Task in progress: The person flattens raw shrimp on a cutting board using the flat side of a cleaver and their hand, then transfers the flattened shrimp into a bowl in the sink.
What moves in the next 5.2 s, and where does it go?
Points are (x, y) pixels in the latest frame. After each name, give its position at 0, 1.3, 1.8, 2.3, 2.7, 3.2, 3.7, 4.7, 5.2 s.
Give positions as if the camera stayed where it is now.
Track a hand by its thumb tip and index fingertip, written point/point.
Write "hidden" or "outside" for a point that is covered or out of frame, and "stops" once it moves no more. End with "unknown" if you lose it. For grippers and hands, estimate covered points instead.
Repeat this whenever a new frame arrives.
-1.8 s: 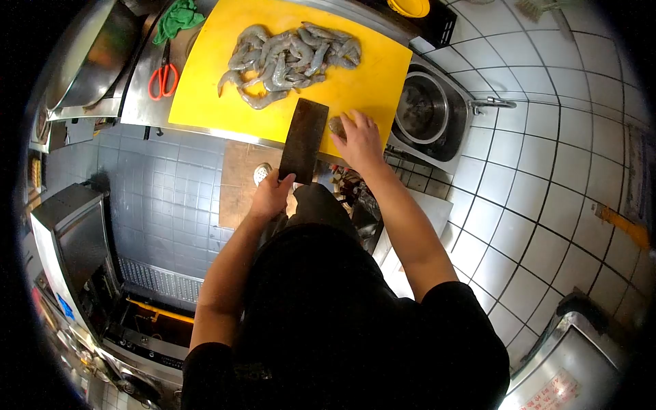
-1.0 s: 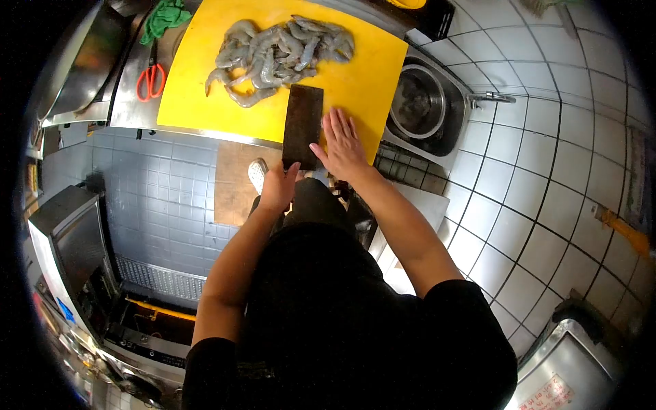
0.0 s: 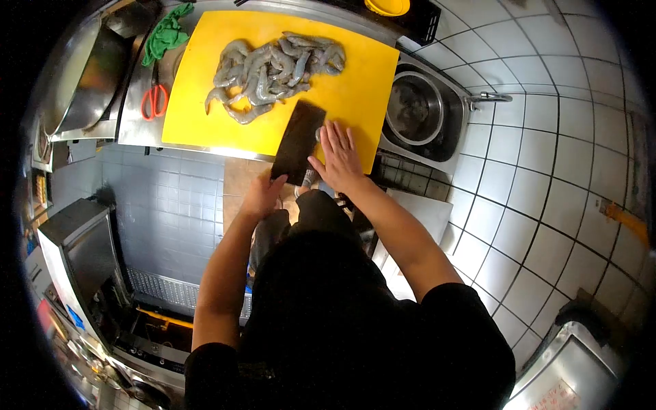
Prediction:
dark steel cleaver: (297, 143) (288, 151) (285, 151) (287, 149) (293, 150) (300, 141) (299, 149) (289, 152) (289, 150)
raw grey shrimp: (336, 57) (334, 81) (344, 90) (333, 126) (327, 134) (321, 133) (322, 133) hidden hidden
raw grey shrimp: hidden hidden hidden hidden hidden hidden hidden (323, 56) (342, 116)
left hand: (284, 176)/(279, 181) (280, 186)/(273, 194) (277, 185)/(271, 193) (278, 184)/(272, 191) (285, 184)/(278, 191) (295, 174)/(288, 180) (285, 182)/(277, 186) (282, 189)/(276, 195) (280, 186)/(271, 192)
right hand: (311, 159)/(324, 128) (345, 92)/(358, 86) (345, 97)/(357, 92) (329, 138)/(334, 119) (325, 141)/(333, 119) (308, 156)/(327, 127) (310, 157)/(328, 126) (320, 63)/(328, 47) (338, 124)/(344, 104)

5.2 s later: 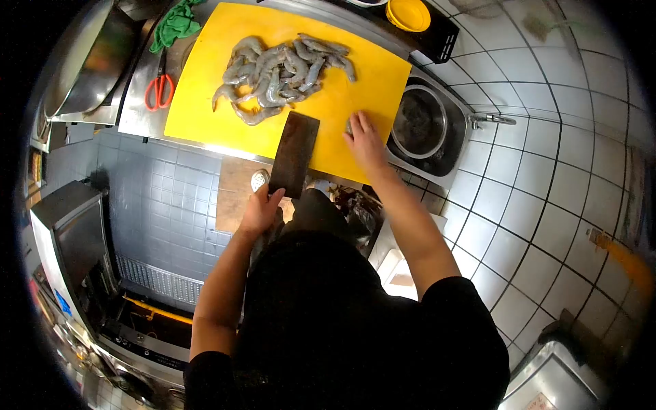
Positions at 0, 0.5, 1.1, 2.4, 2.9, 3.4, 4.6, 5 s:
dark steel cleaver: (294, 155) (303, 153) (316, 140) (292, 148) (296, 149) (292, 150) (305, 157) (308, 148)
raw grey shrimp: (350, 126) (335, 142) (335, 141) hidden hidden hidden hidden hidden
raw grey shrimp: (347, 68) (347, 68) (347, 68) (347, 68) (358, 67) (344, 132) (332, 144) (332, 142)
left hand: (282, 191)/(273, 195) (290, 186)/(282, 192) (307, 174)/(298, 181) (283, 185)/(275, 191) (288, 185)/(280, 193) (281, 186)/(273, 192) (293, 191)/(284, 196) (294, 182)/(285, 184)
right hand: (345, 134)/(353, 114) (327, 159)/(340, 134) (321, 163)/(337, 134) (399, 110)/(415, 100) (358, 75)/(367, 70) (339, 146)/(346, 121) (316, 163)/(336, 136) (317, 163)/(336, 136)

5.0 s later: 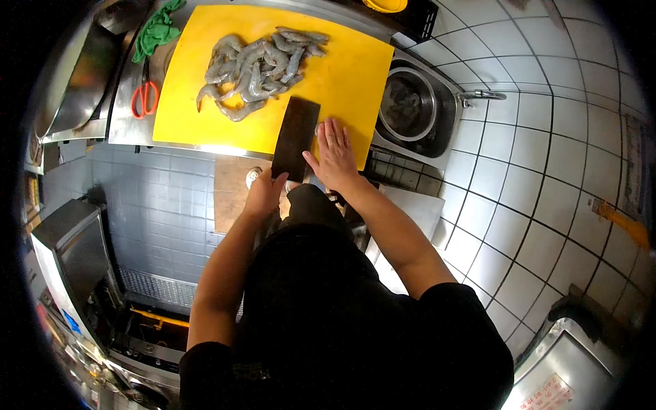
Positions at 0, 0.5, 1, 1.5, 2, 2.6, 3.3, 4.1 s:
dark steel cleaver: (295, 139) (299, 138) (275, 149) (279, 153) (280, 155) (281, 152) (283, 151) (291, 137)
raw grey shrimp: hidden hidden hidden hidden (335, 86) (333, 120) (316, 128) (315, 128)
left hand: (284, 174)/(275, 177) (285, 172)/(276, 178) (263, 185)/(257, 192) (271, 191)/(266, 195) (273, 193)/(266, 199) (270, 189)/(261, 194) (276, 187)/(268, 195) (280, 171)/(274, 179)
right hand: (305, 153)/(322, 124) (306, 154)/(322, 123) (313, 154)/(319, 128) (331, 79)/(326, 65) (340, 92)/(343, 85) (336, 135)/(331, 109) (305, 146)/(322, 118) (304, 149)/(320, 122)

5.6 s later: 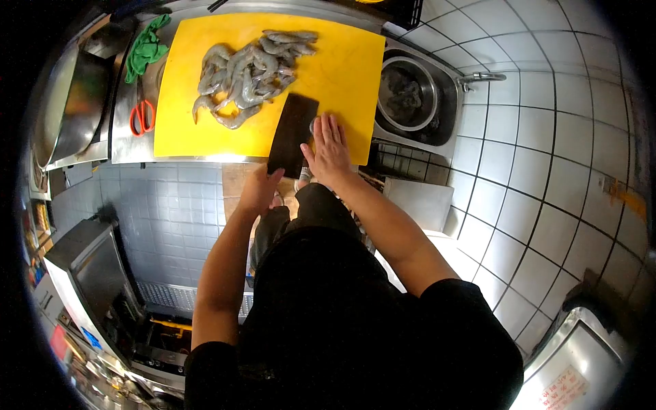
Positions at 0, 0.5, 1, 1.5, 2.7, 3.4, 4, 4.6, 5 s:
dark steel cleaver: (292, 135) (296, 132) (278, 151) (280, 155) (275, 157) (282, 151) (284, 147) (290, 147) (282, 145)
raw grey shrimp: hidden hidden hidden (286, 63) (326, 108) (318, 114) (313, 127) (308, 126) (303, 131)
left hand: (281, 171)/(275, 174) (283, 166)/(273, 169) (270, 188)/(263, 195) (277, 193)/(270, 199) (269, 193)/(262, 201) (275, 189)/(271, 192) (281, 184)/(277, 190) (285, 184)/(276, 187) (274, 181)/(267, 187)
right hand: (303, 145)/(318, 118) (303, 147)/(318, 118) (338, 124)/(346, 101) (280, 68)/(290, 60) (345, 63)/(358, 34) (315, 123)/(320, 103) (299, 148)/(312, 116) (298, 149)/(312, 117) (299, 153)/(308, 121)

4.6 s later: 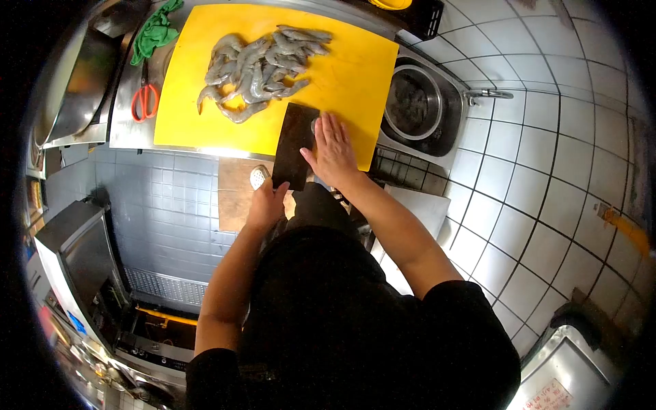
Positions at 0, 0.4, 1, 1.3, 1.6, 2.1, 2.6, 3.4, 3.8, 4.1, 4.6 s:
dark steel cleaver: (294, 147) (287, 144) (273, 153) (273, 154) (275, 158) (274, 157) (285, 150) (296, 131) (300, 135) (285, 140) (284, 150)
raw grey shrimp: (315, 127) (309, 132) (300, 128) hidden hidden hidden hidden hidden hidden hidden hidden
raw grey shrimp: (297, 87) (297, 87) (297, 87) (297, 87) (297, 87) (321, 110) (324, 127) (317, 128) (317, 126) (315, 130) hidden
left hand: (286, 183)/(276, 185) (275, 180)/(268, 186) (268, 191)/(262, 199) (269, 192)/(262, 201) (273, 197)/(268, 202) (269, 197)/(261, 204) (280, 186)/(272, 195) (291, 166)/(284, 171) (290, 171)/(280, 172) (276, 176)/(270, 179) (274, 189)/(269, 188)
right hand: (303, 150)/(319, 118) (303, 154)/(315, 122) (303, 142)/(300, 126) (381, 107)/(384, 100) (333, 90)/(327, 84) (326, 124)/(324, 112) (321, 137)/(329, 122) (306, 150)/(322, 120) (307, 150)/(322, 119) (307, 150)/(320, 120) (396, 103)/(410, 92)

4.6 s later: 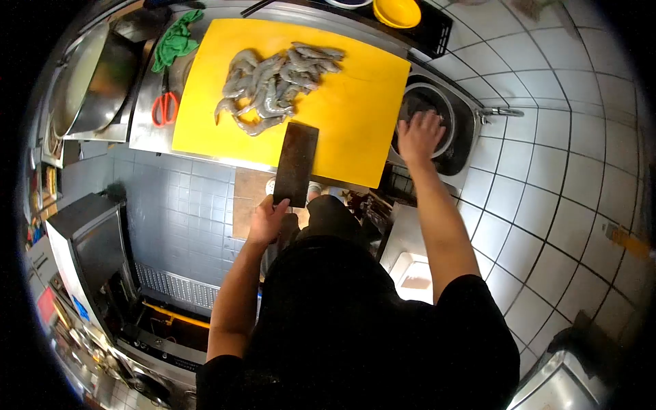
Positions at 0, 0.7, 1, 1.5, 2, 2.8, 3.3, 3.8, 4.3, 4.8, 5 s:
dark steel cleaver: (296, 164) (291, 173) (288, 174) (287, 174) (300, 165) (309, 167) (315, 153) (314, 156) (321, 152) (296, 167) (298, 167)
raw grey shrimp: hidden (280, 111) (288, 117) (322, 119) (345, 145) (337, 150) (336, 148) (337, 147) hidden hidden hidden
left hand: (285, 201)/(280, 200) (283, 211)/(275, 216) (280, 209)/(272, 215) (277, 209)/(268, 215) (288, 198)/(281, 202) (300, 201)/(290, 208) (305, 187)/(302, 190) (304, 191)/(297, 191) (307, 185)/(297, 187) (284, 202)/(276, 206) (286, 204)/(279, 208)
right hand: (406, 122)/(420, 111) (283, 105)/(280, 99) (298, 111)/(291, 103) (327, 126)/(333, 115) (342, 158)/(351, 135) (322, 166)/(339, 138) stops

